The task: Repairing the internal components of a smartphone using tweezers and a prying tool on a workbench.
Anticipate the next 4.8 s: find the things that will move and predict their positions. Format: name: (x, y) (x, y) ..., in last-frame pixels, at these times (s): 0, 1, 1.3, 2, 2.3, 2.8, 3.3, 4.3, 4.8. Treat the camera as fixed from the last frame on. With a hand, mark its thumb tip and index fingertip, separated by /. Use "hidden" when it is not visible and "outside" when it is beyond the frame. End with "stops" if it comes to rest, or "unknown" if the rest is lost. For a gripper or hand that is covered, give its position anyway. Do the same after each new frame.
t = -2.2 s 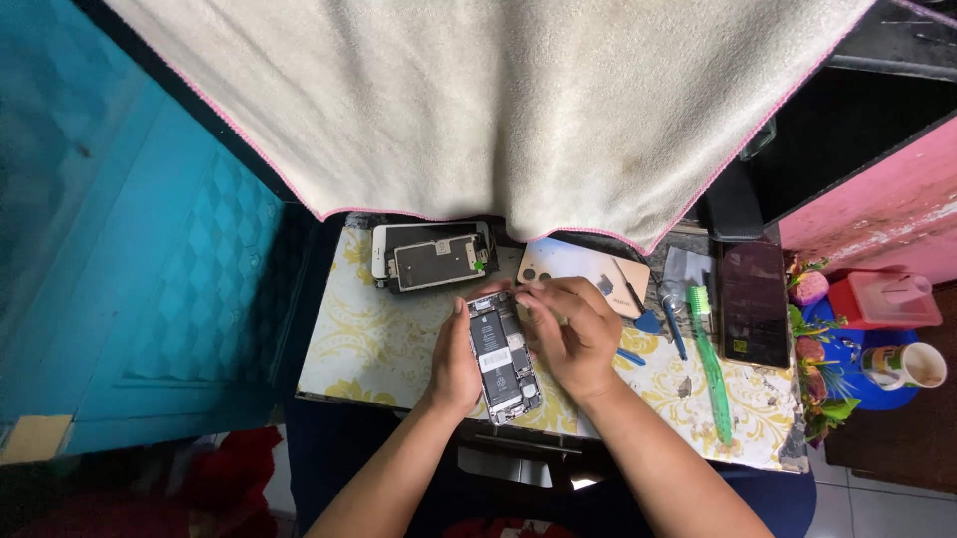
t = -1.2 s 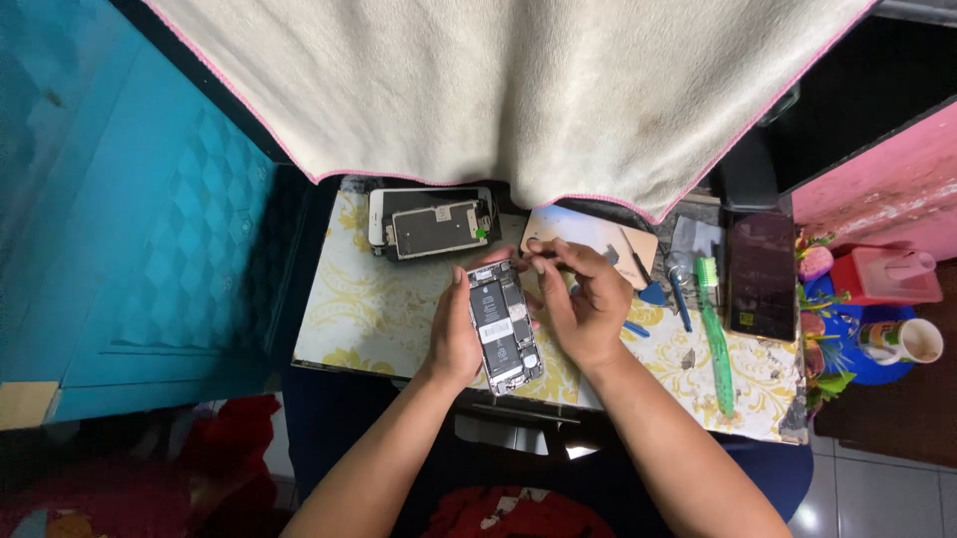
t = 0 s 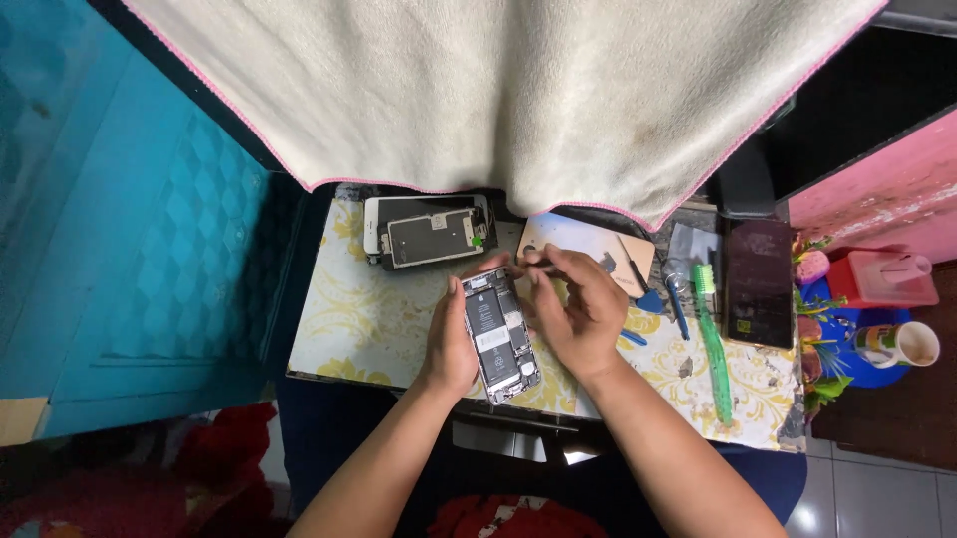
small black screwdriver: (538, 265) (539, 267) (535, 269) (542, 259) (545, 257) (561, 247) (586, 234) (573, 229) (577, 226)
left hand: (450, 280)/(504, 256) (456, 274)/(510, 256) (455, 277)/(508, 259) (453, 277)/(505, 258) (454, 276)/(508, 257) (452, 276)/(499, 251) (451, 278)/(497, 251) (443, 278)/(479, 244) (445, 279)/(479, 245)
right hand: (536, 276)/(548, 245) (539, 271)/(553, 251) (531, 275)/(549, 248) (538, 270)/(557, 237) (541, 267)/(564, 236) (559, 256)/(585, 225) (586, 239)/(618, 209) (579, 235)/(584, 212) (562, 243)/(582, 200)

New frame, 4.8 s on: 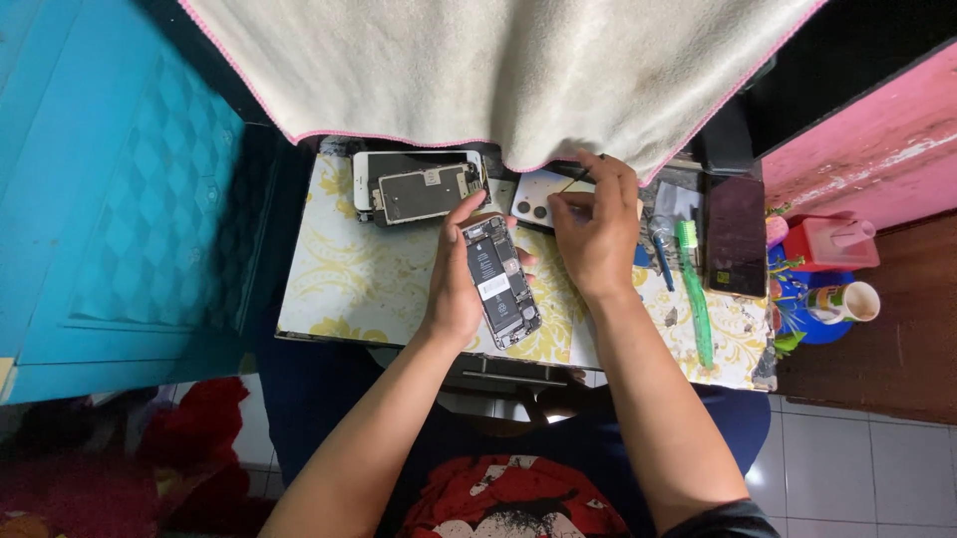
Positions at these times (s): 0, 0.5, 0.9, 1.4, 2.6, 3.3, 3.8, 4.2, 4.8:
small black screwdriver: (576, 179) (583, 176) (579, 193) (555, 219) (586, 208) (556, 225) (555, 225) (554, 226) (542, 226)
left hand: (450, 230)/(481, 197) (451, 231)/(481, 199) (454, 230)/(505, 214) (463, 227)/(507, 214) (471, 242)/(514, 217) (475, 239)/(510, 212) (475, 241)/(507, 212) (471, 236)/(507, 207) (473, 231)/(516, 212)
right hand: (560, 198)/(582, 152) (569, 195)/(589, 152) (572, 192)/(581, 180) (548, 227)/(584, 209) (582, 209)/(612, 205) (552, 229)/(585, 226) (541, 230)/(577, 230) (539, 231)/(575, 229) (536, 236)/(547, 220)

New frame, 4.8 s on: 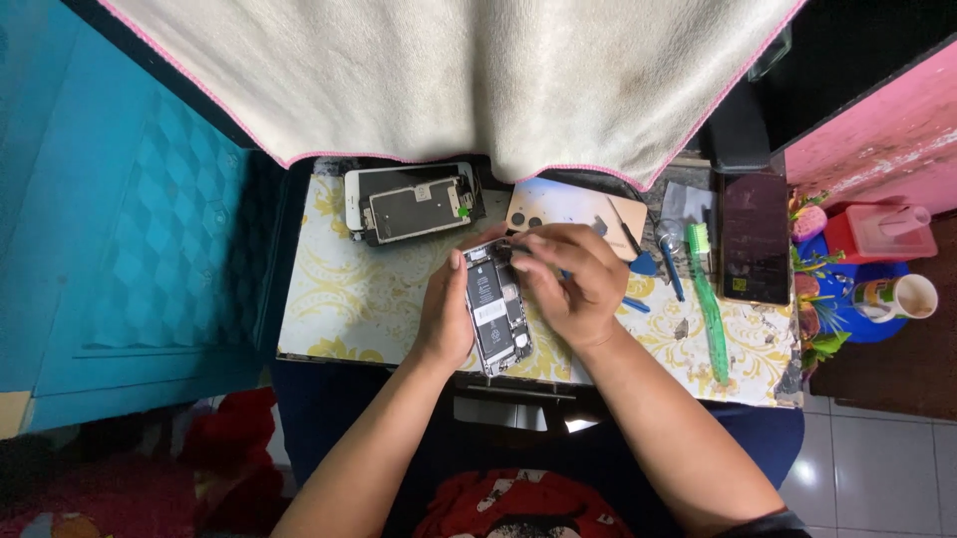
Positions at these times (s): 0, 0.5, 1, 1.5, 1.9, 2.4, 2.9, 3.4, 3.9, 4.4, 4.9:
opened smartphone body with battery: (496, 306) (502, 317) stops
left hand: (454, 253)/(503, 229) (484, 255)/(498, 229) (504, 269)/(509, 236) stops
right hand: (518, 256)/(527, 241) (512, 251)/(524, 247) (512, 256)/(533, 261) (505, 256)/(524, 253) (507, 256)/(527, 265) (508, 260)/(522, 258) (512, 257)/(524, 249) (507, 263)/(518, 254) (505, 263)/(515, 251) (508, 261)/(524, 244) (512, 261)/(528, 243)

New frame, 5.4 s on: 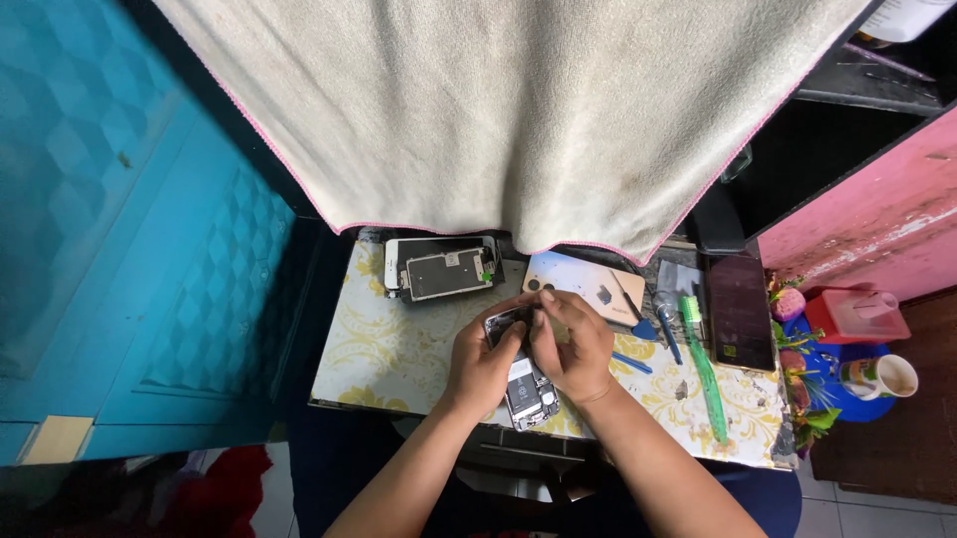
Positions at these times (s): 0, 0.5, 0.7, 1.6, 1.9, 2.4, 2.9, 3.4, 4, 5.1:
small black screwdriver: (544, 300) (541, 304) (541, 297) (542, 293) (544, 293) (539, 295) (546, 295) (539, 297) (550, 291) (589, 267)
right hand: (536, 314)/(541, 295) (542, 309)/(546, 293) (541, 303)/(551, 287) (540, 305)/(554, 283) (539, 305)/(556, 279) (539, 304)/(552, 277) (542, 304)/(553, 272) (538, 303)/(547, 281) (546, 297)/(562, 265) (594, 267)/(596, 254)

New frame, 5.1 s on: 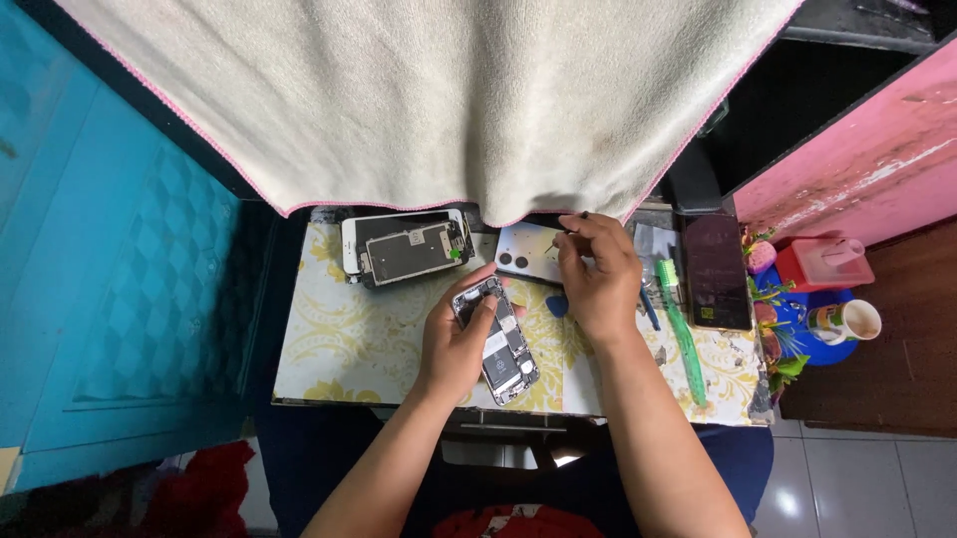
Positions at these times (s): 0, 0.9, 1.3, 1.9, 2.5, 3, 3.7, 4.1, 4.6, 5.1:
small black screwdriver: (565, 236) (539, 227) (547, 228) (544, 257) (533, 306) (535, 299) (535, 299) (535, 299) hidden hidden
blue plastic prying tool: (610, 331) (610, 331) (610, 331) (610, 331) (610, 331) (610, 331) (609, 317) (542, 304) (534, 304) (529, 305)
right hand: (570, 236)/(572, 222) (532, 244)/(540, 206) (536, 241)/(551, 205) (538, 259)/(552, 245) (547, 320)/(546, 317) (635, 301)/(640, 304) (605, 328)/(607, 321) (542, 305)/(537, 300) (521, 304)/(526, 301) (517, 303)/(522, 307)

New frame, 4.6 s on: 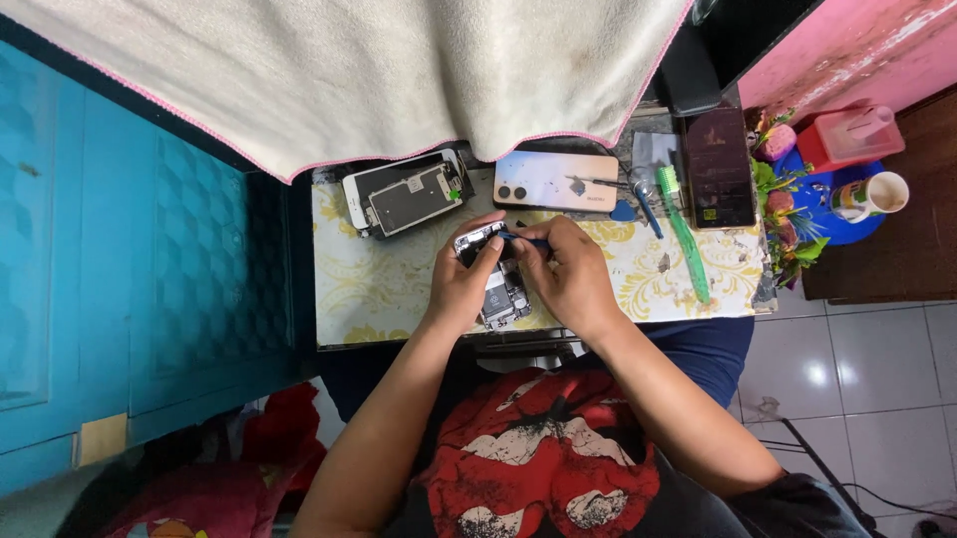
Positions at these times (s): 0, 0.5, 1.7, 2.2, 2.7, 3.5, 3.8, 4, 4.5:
blue plastic prying tool: (528, 241) (524, 243) (514, 237) (523, 233) (508, 233) (527, 233) (530, 232) (537, 224) (507, 217)
left hand: (494, 239)/(496, 211) (492, 238)/(495, 211) (488, 227)/(500, 214) (484, 225)/(493, 211) (493, 227)/(504, 211) (494, 224)/(505, 207) (493, 223)/(502, 206) (489, 222)/(497, 204) (466, 220)/(487, 203)
right hand: (520, 239)/(525, 236) (516, 240)/(522, 242) (522, 238)/(518, 236) (520, 235)/(515, 233) (522, 235)/(518, 229) (526, 229)/(523, 220) (528, 230)/(525, 223) (540, 225)/(529, 215) (498, 233)/(495, 221)

